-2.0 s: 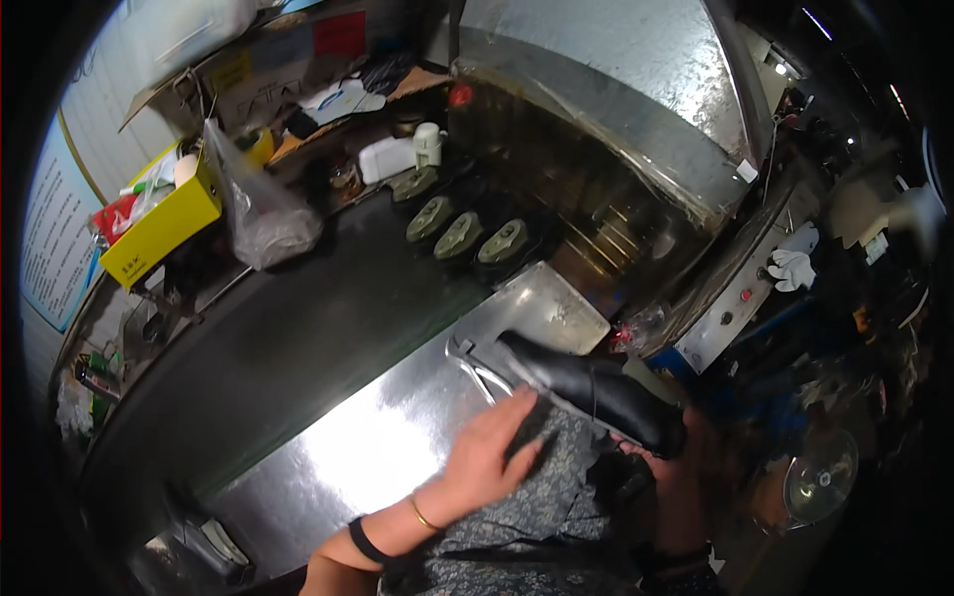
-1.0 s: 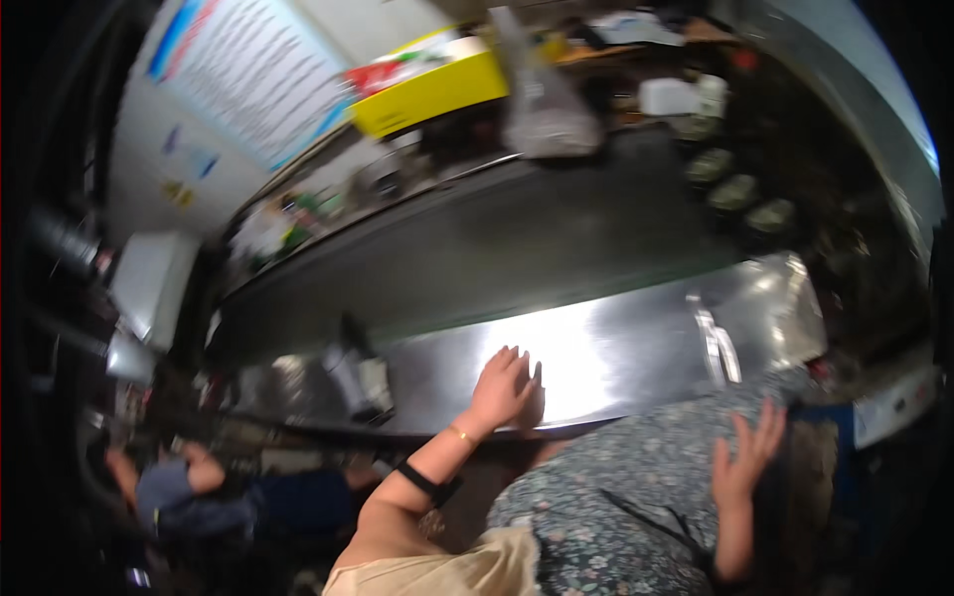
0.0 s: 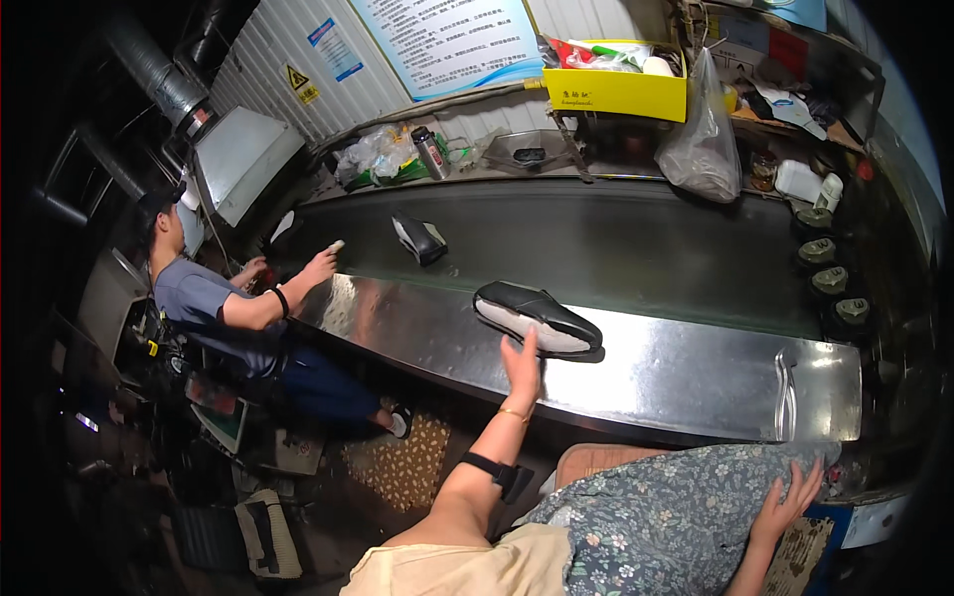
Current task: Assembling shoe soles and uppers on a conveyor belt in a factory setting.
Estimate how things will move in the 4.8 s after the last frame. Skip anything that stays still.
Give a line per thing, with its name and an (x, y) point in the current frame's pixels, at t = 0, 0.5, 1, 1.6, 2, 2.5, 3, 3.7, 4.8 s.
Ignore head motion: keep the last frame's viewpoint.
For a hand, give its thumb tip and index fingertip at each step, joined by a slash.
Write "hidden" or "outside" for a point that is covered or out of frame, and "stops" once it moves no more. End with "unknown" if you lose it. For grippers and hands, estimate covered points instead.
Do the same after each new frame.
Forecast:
black shoe on green last: (538, 319) (562, 298) (693, 411) (752, 539) (762, 532) (757, 535) (762, 528) (780, 536) (784, 517)
left hand: (532, 330)/(508, 332) (566, 343)/(532, 309) (643, 435)/(680, 415) (805, 509)/(833, 450) (809, 498)/(839, 446) (814, 500)/(832, 449) (805, 495)/(843, 451) (801, 494)/(818, 463) (761, 477)/(763, 475)
right hand: (785, 481)/(797, 466) (784, 484)/(796, 470) (824, 467)/(842, 440) (845, 482)/(844, 467) (839, 480)/(842, 456) (836, 478)/(836, 458) (763, 538)/(779, 524) (774, 510)/(787, 502) (752, 529)/(787, 518)

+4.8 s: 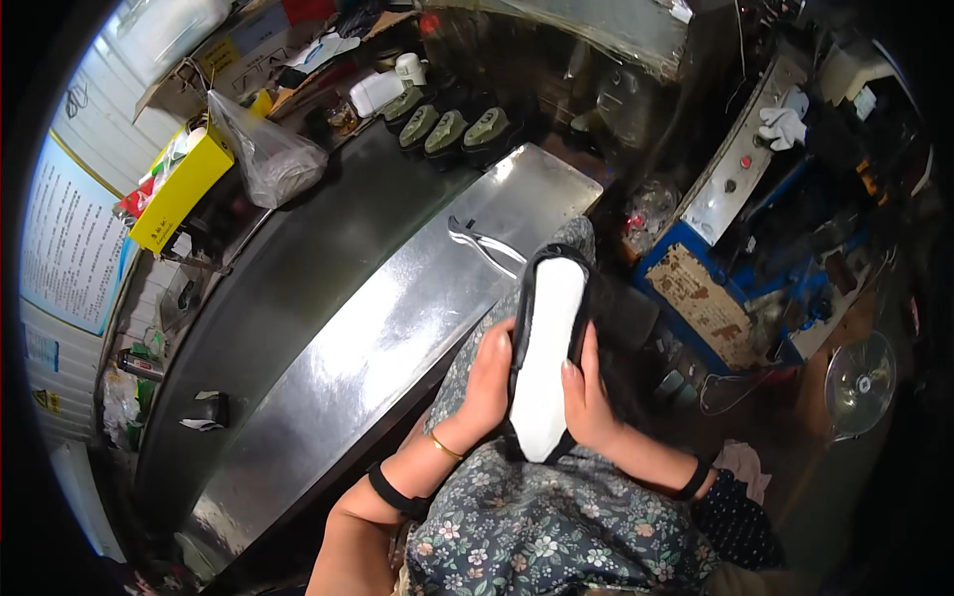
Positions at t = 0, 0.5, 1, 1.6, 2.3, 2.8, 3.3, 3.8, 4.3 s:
black shoe on green last: (547, 353) (552, 368) (551, 358) (550, 365) (642, 432) (586, 182) (521, 79) hidden hidden
black shoe on green last: (490, 130) (490, 130) (490, 130) (490, 130) (490, 130) (490, 130) (490, 130) (509, 140) (505, 116)
left hand: (505, 339)/(518, 328) (561, 287)/(565, 267) (569, 276)/(571, 256) (577, 299)/(569, 260) (561, 291)/(566, 269) (542, 218)/(537, 210) (543, 219)/(539, 210) (552, 217)/(549, 208) (550, 219)/(548, 210)
right hand: (562, 371)/(589, 324) (571, 280)/(548, 267) (579, 278)/(564, 253) (574, 426)/(571, 385) (727, 410)/(694, 394) (671, 176)/(632, 178) (523, 97)/(533, 94) (508, 122)/(519, 111) (448, 149)/(443, 120)

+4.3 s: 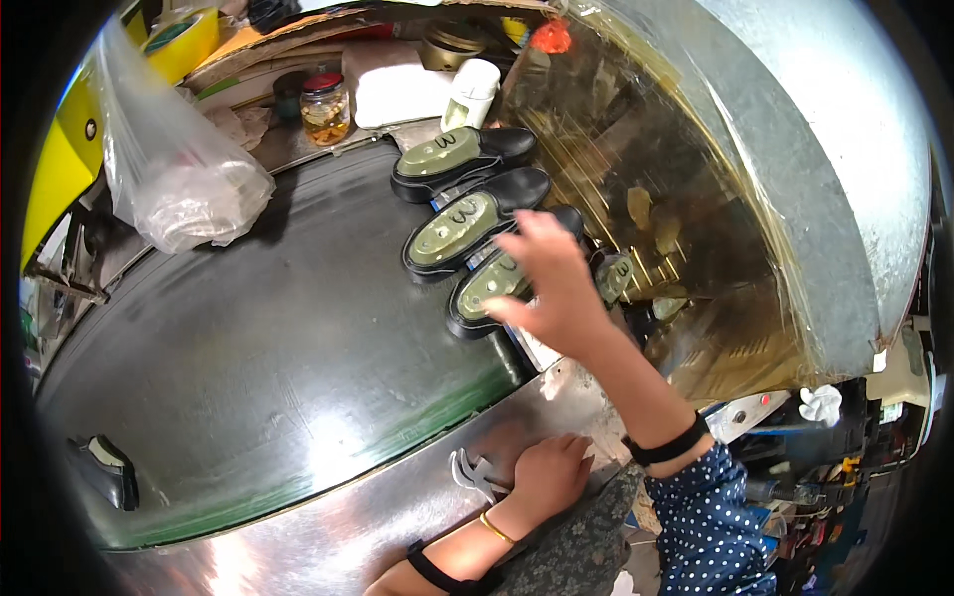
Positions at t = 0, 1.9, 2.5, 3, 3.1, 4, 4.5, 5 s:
black shoe on green last: (504, 280) (576, 222) stops
black shoe on green last: (458, 158) (464, 157) (470, 156) (505, 145) stops
left hand: (590, 462)/(590, 444) (593, 462)/(593, 449) (591, 461)/(589, 450) (597, 461)/(595, 447) (597, 462)/(595, 447) (592, 458)/(591, 444) (601, 460)/(592, 451) (561, 430)/(567, 431)
right hand: (503, 302)/(520, 245) (439, 182)/(458, 132) (428, 178)/(458, 138) (592, 208)/(590, 187) (645, 266)/(642, 251) (644, 317)/(680, 289) (643, 384)/(649, 362) (581, 584)/(605, 552)

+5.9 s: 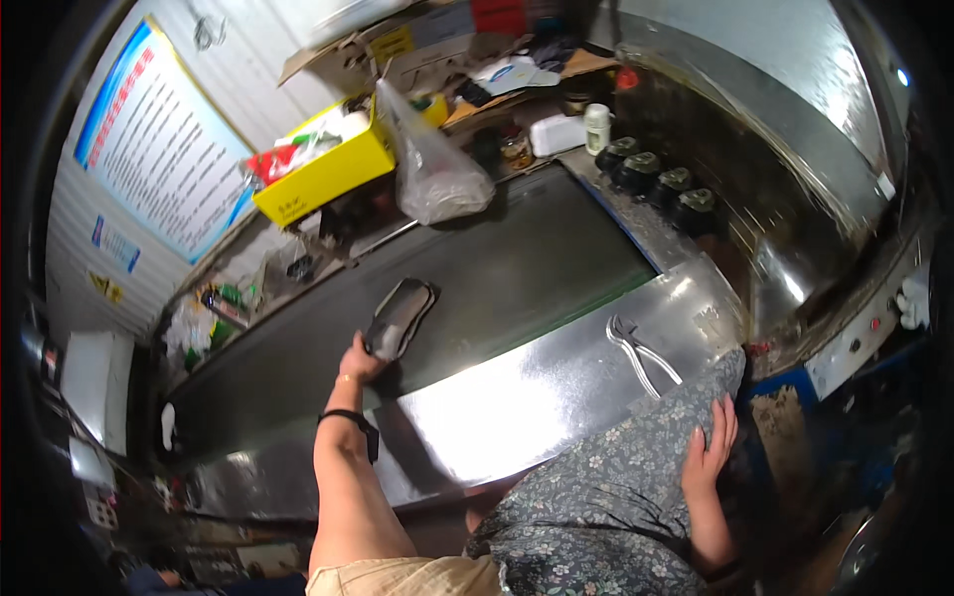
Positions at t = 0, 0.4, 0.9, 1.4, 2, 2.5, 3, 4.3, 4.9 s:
black shoe on green last: (398, 320) (493, 352) (682, 521) (686, 519) (672, 491) (660, 473) (678, 469) (689, 499) (689, 502)
left hand: (391, 355)/(362, 331) (477, 389)/(488, 376) (707, 460)/(711, 416) (707, 462)/(711, 426) (689, 368)/(702, 392) (662, 413)/(640, 412) (641, 454)/(632, 450) (728, 447)/(741, 412) (725, 482)/(746, 409)
right hand: (700, 430)/(719, 404) (690, 425)/(713, 392) (708, 489)/(711, 476) (702, 475)/(690, 473) (669, 492)/(694, 448) (658, 471)/(694, 439) (675, 475)/(720, 442) (737, 446)/(739, 409) (744, 422)/(735, 408)

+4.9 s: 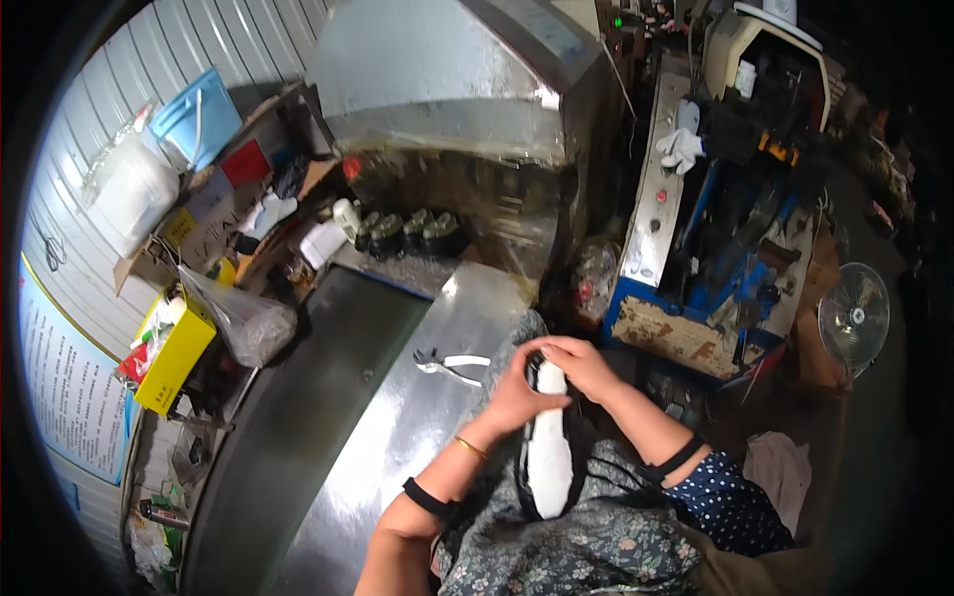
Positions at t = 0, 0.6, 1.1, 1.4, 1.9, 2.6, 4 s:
black shoe on green last: (549, 437) (598, 460) (506, 262) (515, 232) (400, 222) hidden hidden
left hand: (567, 402)/(539, 344) (473, 366)/(461, 352) (481, 372)/(471, 357) (485, 371)/(475, 356) (477, 371)/(467, 357) (416, 472)/(395, 453) unknown
right hand: (547, 353)/(535, 350) (701, 440)/(671, 438) (510, 269)/(519, 242) (496, 246)/(519, 218) (481, 371)/(446, 360) (491, 413)/(484, 412) unknown

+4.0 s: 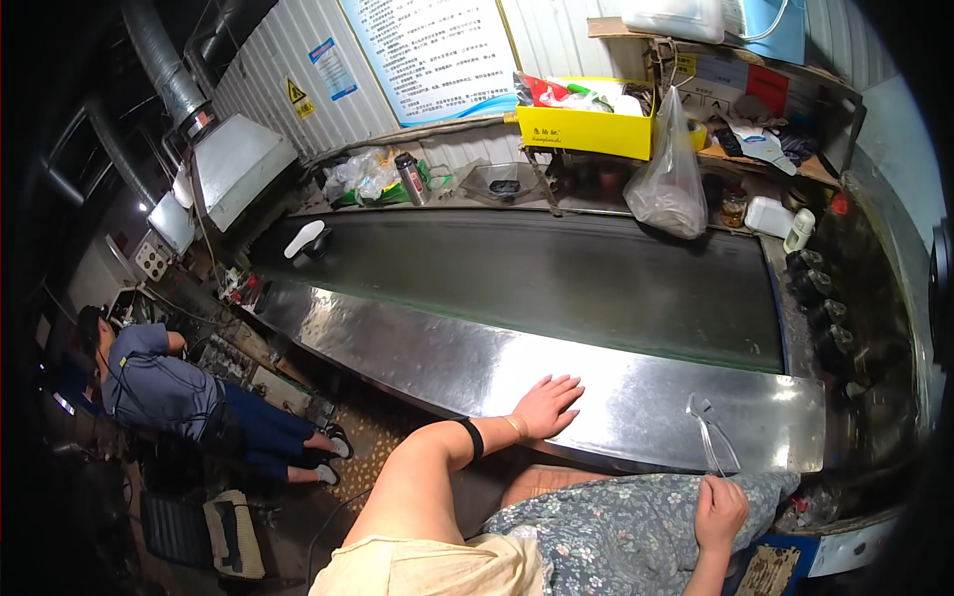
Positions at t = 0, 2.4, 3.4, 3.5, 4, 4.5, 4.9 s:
brown shoe on green last: hidden (369, 317) (488, 339) (556, 360) (730, 572) outside (734, 570)

